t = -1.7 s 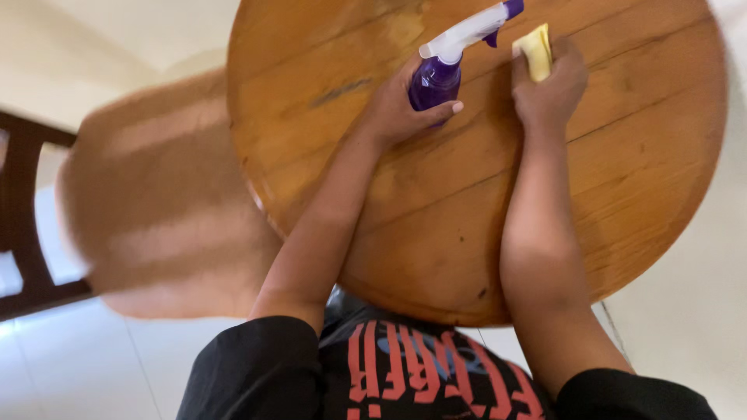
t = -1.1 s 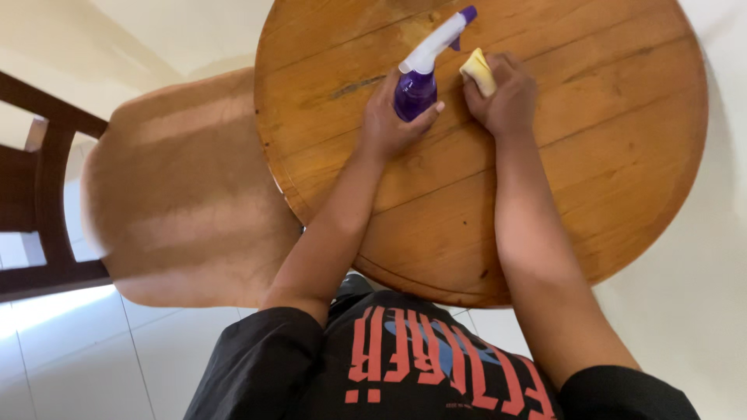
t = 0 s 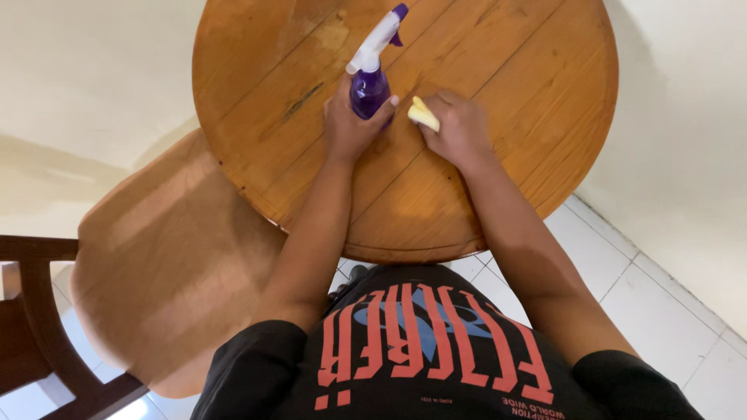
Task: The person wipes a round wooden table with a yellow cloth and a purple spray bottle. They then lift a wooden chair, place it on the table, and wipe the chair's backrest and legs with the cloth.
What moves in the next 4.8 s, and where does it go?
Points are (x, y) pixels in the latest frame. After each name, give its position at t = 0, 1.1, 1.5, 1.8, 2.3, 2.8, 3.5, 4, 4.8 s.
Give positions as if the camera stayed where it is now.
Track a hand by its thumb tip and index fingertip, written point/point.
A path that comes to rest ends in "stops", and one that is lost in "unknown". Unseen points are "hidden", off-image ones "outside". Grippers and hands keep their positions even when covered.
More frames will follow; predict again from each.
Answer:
yellow cloth: (424, 114) (430, 104) (461, 88) (433, 101) (459, 78) (467, 76) (467, 81) (462, 90) (448, 85)
purple spray bottle: (369, 85) (365, 81) (366, 84) (368, 86) (390, 90) stops
left hand: (397, 99)/(368, 72) (392, 94)/(367, 75) (394, 97)/(369, 76) (395, 101)/(367, 79) (343, 123)/(334, 114) outside outside outside/(647, 401) (405, 126)/(347, 69)
right hand: (419, 120)/(420, 108) (422, 111)/(425, 100) (447, 92)/(454, 87) (424, 111)/(424, 101) (448, 83)/(462, 78) (451, 78)/(466, 74) (450, 87)/(467, 76) (448, 94)/(465, 83) (439, 91)/(445, 76)

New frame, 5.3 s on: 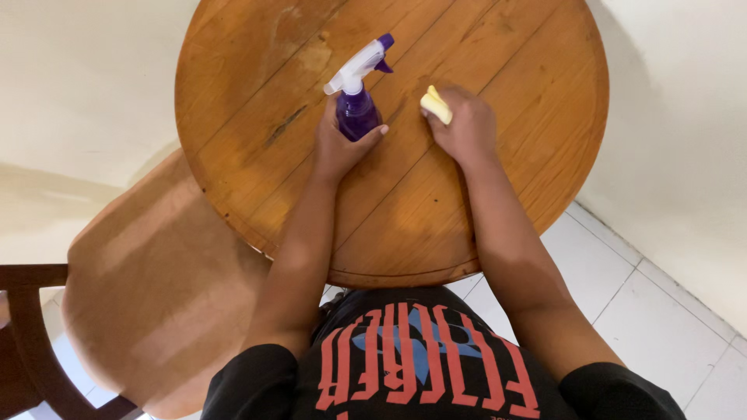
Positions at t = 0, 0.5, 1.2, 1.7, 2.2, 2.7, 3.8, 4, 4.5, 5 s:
yellow cloth: (437, 105) (423, 112) (419, 118) (413, 117) (415, 128) (416, 140) (411, 127) (408, 122) (416, 121) (399, 109)
left hand: (385, 128)/(355, 91) (383, 129)/(358, 95) (387, 125)/(328, 83) (369, 152)/(320, 123) (373, 161)/(337, 132) (375, 163)/(344, 137) (363, 180)/(354, 159) (357, 179)/(350, 162) (371, 191)/(347, 165) (337, 167)/(311, 139)
right hand: (427, 111)/(429, 104) (412, 117)/(417, 100) (406, 127)/(416, 111) (405, 124)/(415, 108) (407, 136)/(418, 118) (405, 152)/(412, 131) (409, 142)/(411, 116) (409, 137)/(411, 113) (418, 134)/(424, 111) (401, 124)/(405, 97)

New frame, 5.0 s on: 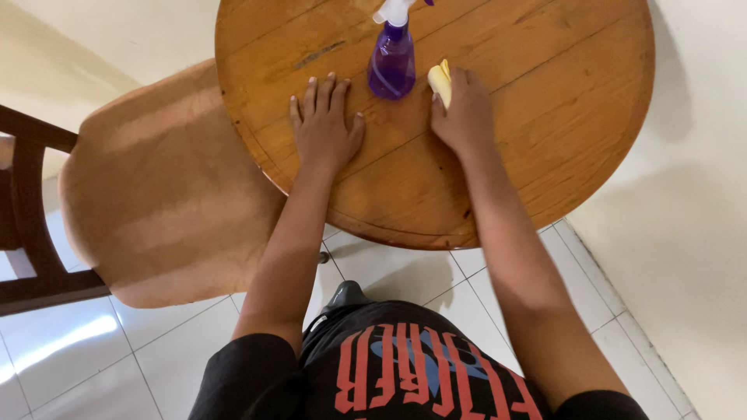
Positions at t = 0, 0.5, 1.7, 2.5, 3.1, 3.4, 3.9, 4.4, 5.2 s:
yellow cloth: (440, 83) (488, 58) (484, 54) (485, 51) (473, 34) (472, 45) stops
left hand: (359, 116)/(344, 79) (357, 64)/(335, 26) (363, 43)/(346, 3) (374, 24)/outside (384, 60)/(353, 29) (386, 56)/(352, 25) (387, 54)/(360, 18) (377, 52)/(355, 21) (371, 93)/(355, 60)
right hand: (437, 96)/(451, 71) (478, 60)/(493, 34) (476, 54)/(496, 33) (471, 53)/(500, 32) (468, 23)/(483, 2) (531, 22)/(514, 20) (492, 84)/(522, 31) (482, 80)/(516, 33) (499, 77)/(523, 59)

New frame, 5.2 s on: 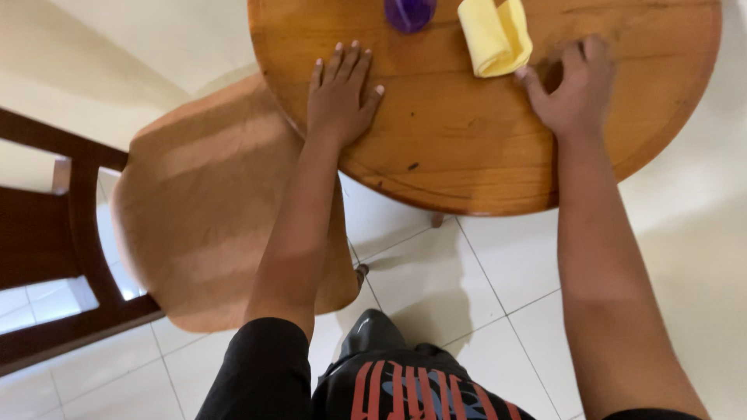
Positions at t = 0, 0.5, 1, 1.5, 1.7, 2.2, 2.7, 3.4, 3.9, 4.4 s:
left hand: (379, 88)/(366, 50) (359, 197)/(358, 161) (338, 272)/(339, 249) (321, 257)/(321, 240) (308, 245)/(308, 228) (284, 226)/(274, 201) (265, 224)/(262, 200) (272, 233)/(262, 208) (302, 236)/(290, 210) (351, 243)/(335, 213)
right hand: (524, 81)/(554, 63) (489, 157)/(501, 153) (406, 258)/(408, 258) (350, 269)/(367, 229) (330, 272)/(341, 225) (282, 276)/(284, 217) (289, 311)/(279, 250) (301, 301)/(278, 260) (335, 300)/(307, 264) (382, 296)/(355, 267)

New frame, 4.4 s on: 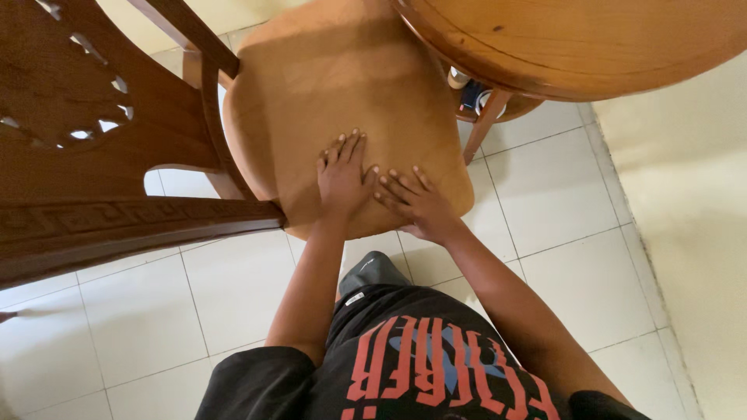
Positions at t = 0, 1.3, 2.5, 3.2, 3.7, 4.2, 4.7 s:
wooden chair with tan seat: (303, 126) (367, 122) (355, 190) (399, 191) (445, 166) (434, 175) (456, 147)
left hand: (375, 169)/(363, 136) (449, 189)/(451, 182) (360, 312)/(353, 302) (263, 135)/(263, 113) (295, 84)/(308, 63) (289, 58)/(337, 58) (341, 30)/(380, 48)
right hand: (400, 228)/(376, 194) (342, 218)/(334, 194) (359, 271)/(359, 228) (456, 275)/(467, 230) (507, 258)/(528, 212) (612, 240)/(632, 174) (744, 168)/outside

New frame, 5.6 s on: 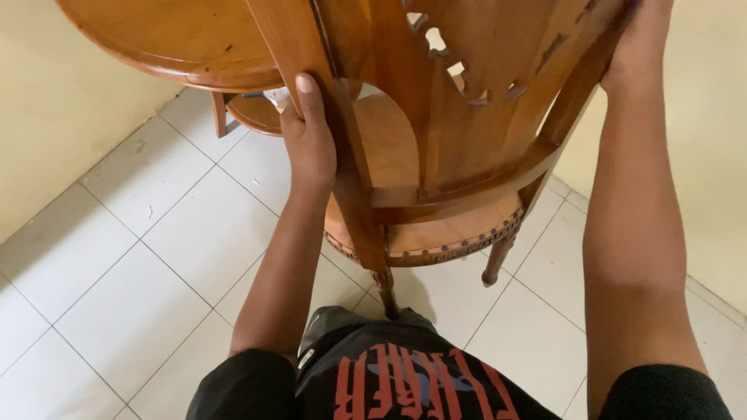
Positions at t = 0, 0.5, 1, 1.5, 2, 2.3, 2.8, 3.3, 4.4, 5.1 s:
wooden chair with tan seat: (444, 146) (450, 135) (441, 134) (432, 133) (440, 143) (458, 144) (469, 140) (477, 138) (485, 132) (484, 130)
left hand: (303, 84)/(334, 89) (349, 70)/(331, 65) (333, 84)/(326, 83) (341, 88)/(324, 80) (362, 117)/(343, 106) (379, 129)/(363, 122) (386, 133)/(367, 126) (391, 131)/(373, 126) (421, 133)/(400, 127) (402, 135)/(394, 156)
right hand: outside (551, 62)/(583, 48) (511, 165)/(491, 159) (474, 124)/(473, 109) (482, 111)/(480, 105) (491, 113)/(492, 106) (496, 114)/(498, 106) (501, 110)/(501, 104) (519, 93)/(514, 92) (523, 95)/(519, 94)

